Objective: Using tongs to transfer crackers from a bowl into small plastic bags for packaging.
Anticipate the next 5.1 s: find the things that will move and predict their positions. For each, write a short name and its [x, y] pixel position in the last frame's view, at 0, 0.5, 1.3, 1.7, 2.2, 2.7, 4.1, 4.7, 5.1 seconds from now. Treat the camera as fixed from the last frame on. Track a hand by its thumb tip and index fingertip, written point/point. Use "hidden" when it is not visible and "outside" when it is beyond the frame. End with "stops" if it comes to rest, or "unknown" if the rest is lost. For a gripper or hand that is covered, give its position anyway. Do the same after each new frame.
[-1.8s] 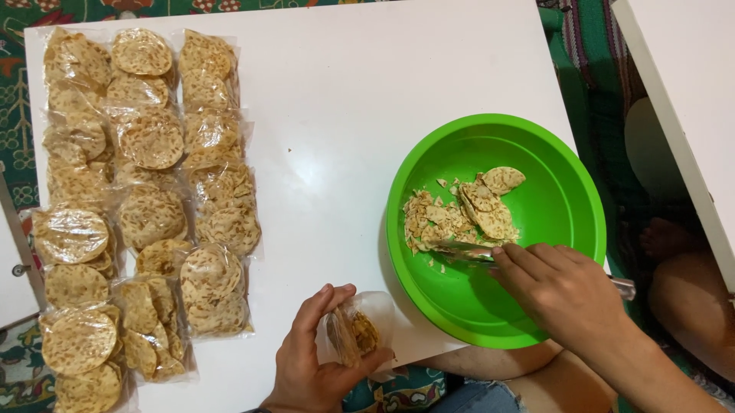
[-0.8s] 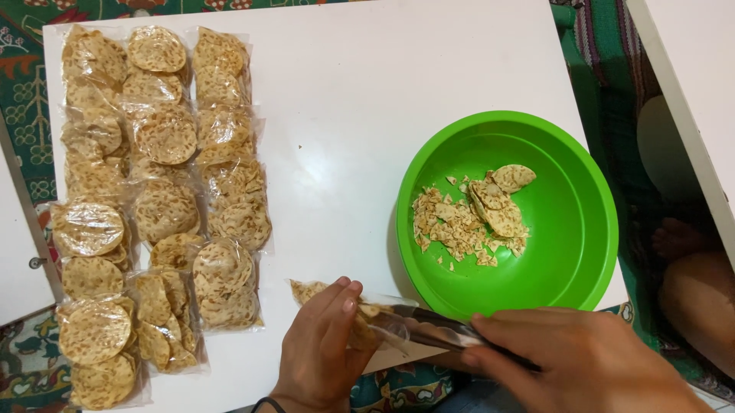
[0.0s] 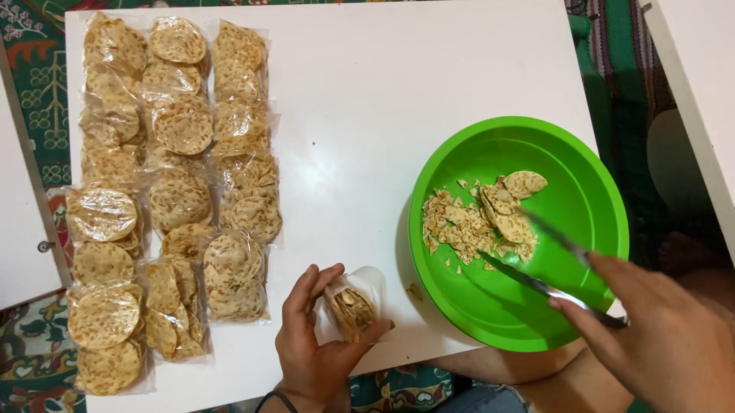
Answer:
metal tongs: [571, 281] [475, 367] [516, 355] [575, 272] [564, 254] stops
small clear bag of crackers: [353, 305] [348, 308] [343, 306] [358, 317] [358, 321] [363, 320] [368, 317] [353, 317] [367, 333]
small cracker piece: [415, 293] [415, 293] [464, 298] hidden hidden hidden hidden hidden hidden
left hand: [386, 326]/[311, 269] [384, 328]/[310, 272] [380, 329]/[305, 272] [392, 339]/[319, 276] [391, 340]/[334, 276] [342, 335]/[340, 316] [345, 353]/[329, 349] [327, 335]/[315, 336] [334, 329]/[324, 331]
right hand: [567, 309]/[599, 262] [460, 359]/[482, 333] [518, 382]/[528, 331] [542, 296]/[613, 248] [394, 356]/[396, 332] [402, 347]/[402, 335] [397, 339]/[397, 329] [381, 392]/[383, 299] [394, 337]/[391, 336]

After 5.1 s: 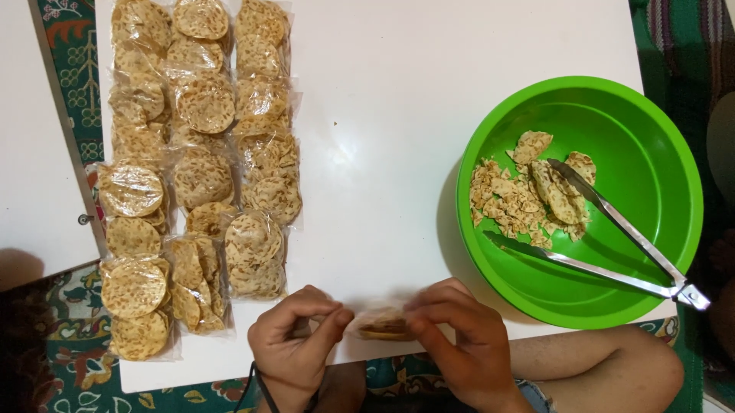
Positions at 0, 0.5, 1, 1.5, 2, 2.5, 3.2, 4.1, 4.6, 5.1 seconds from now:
small clear bag of crackers: [382, 321] [380, 301] [379, 321] [382, 287] [389, 294] [329, 336] [252, 308] stops
left hand: [350, 315]/[339, 317] [347, 326]/[332, 333] [350, 318]/[338, 315] [356, 304]/[351, 294] [385, 328]/[398, 297] [329, 337]/[322, 314] [273, 326]/[234, 289] unknown
right hand: [411, 327]/[408, 325] [412, 334]/[405, 322] [414, 331]/[410, 334] [410, 320]/[412, 331] [423, 319]/[425, 303] [346, 348]/[345, 309] [256, 318]/[269, 288] [409, 359]/[409, 341] [420, 356]/[421, 336] [421, 352]/[421, 333]

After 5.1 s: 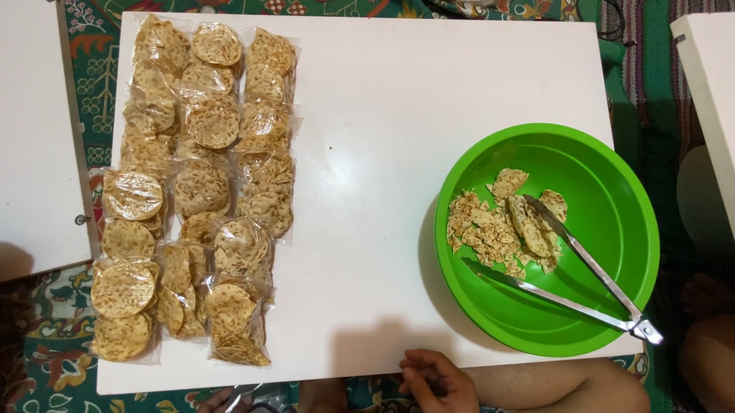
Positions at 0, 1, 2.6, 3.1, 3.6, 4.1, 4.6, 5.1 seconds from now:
empty clear plastic bag: hidden hidden hidden hidden [345, 333] [376, 311] [356, 294] [371, 258]
left hand: [248, 400]/[238, 391] [238, 382]/[233, 384] [256, 402]/[252, 385] unknown
right hand: [409, 378]/[410, 358] [408, 374]/[408, 356] [407, 373]/[408, 355] [407, 372]/[406, 354] [397, 388]/[376, 337] [388, 374]/[381, 344] [400, 363]/[398, 355] [413, 332]/[411, 310]

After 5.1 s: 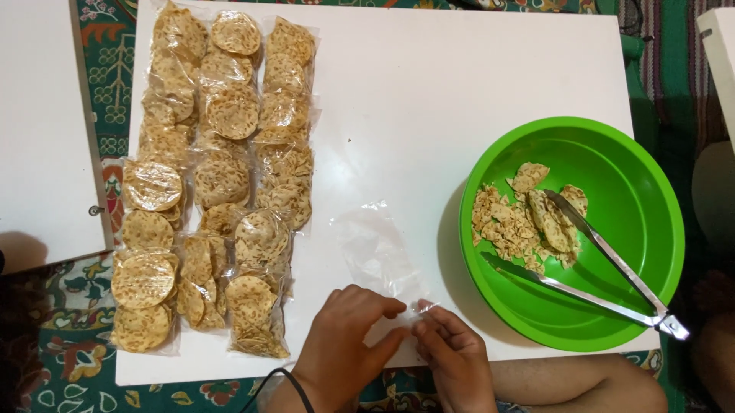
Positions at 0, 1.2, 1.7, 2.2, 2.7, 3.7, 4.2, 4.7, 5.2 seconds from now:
empty clear plastic bag: [379, 258] [390, 263] [370, 263] [383, 254] [401, 253] [390, 264] [408, 281] [403, 264] [389, 275]
left hand: [400, 335]/[400, 311] [410, 338]/[410, 319] [396, 317]/[393, 306] [391, 314]/[383, 313] [394, 306]/[392, 299] [368, 286]/[374, 298] [390, 315]/[382, 293] [380, 291]/[369, 290] [357, 289]/[349, 266]
right hand: [421, 332]/[418, 311] [416, 330]/[424, 315] [396, 329]/[402, 318] [404, 319]/[413, 313] [398, 311]/[402, 300] [407, 313]/[411, 295] [430, 302]/[417, 275] [400, 299]/[414, 296] [402, 293]/[399, 279]

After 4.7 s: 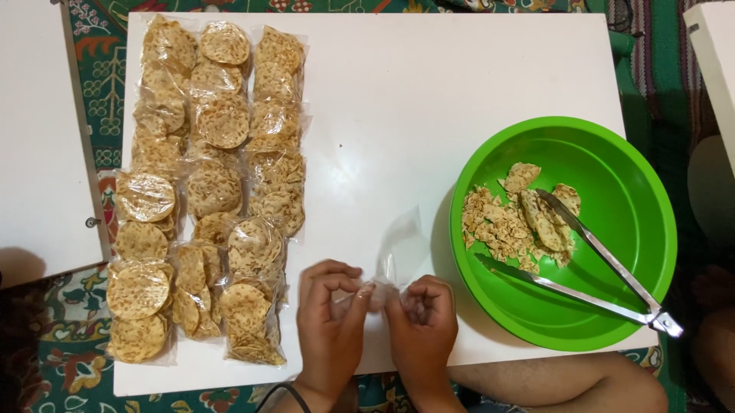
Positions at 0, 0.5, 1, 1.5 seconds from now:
empty clear plastic bag: [394, 264] [380, 276] [379, 259] [375, 291]
left hand: [370, 292]/[359, 292] [349, 291]/[340, 268] [356, 292]/[318, 278] [367, 305]/[343, 270]
right hand: [392, 299]/[406, 296] [394, 293]/[391, 279] [382, 298]/[392, 297] [390, 302]/[398, 279]

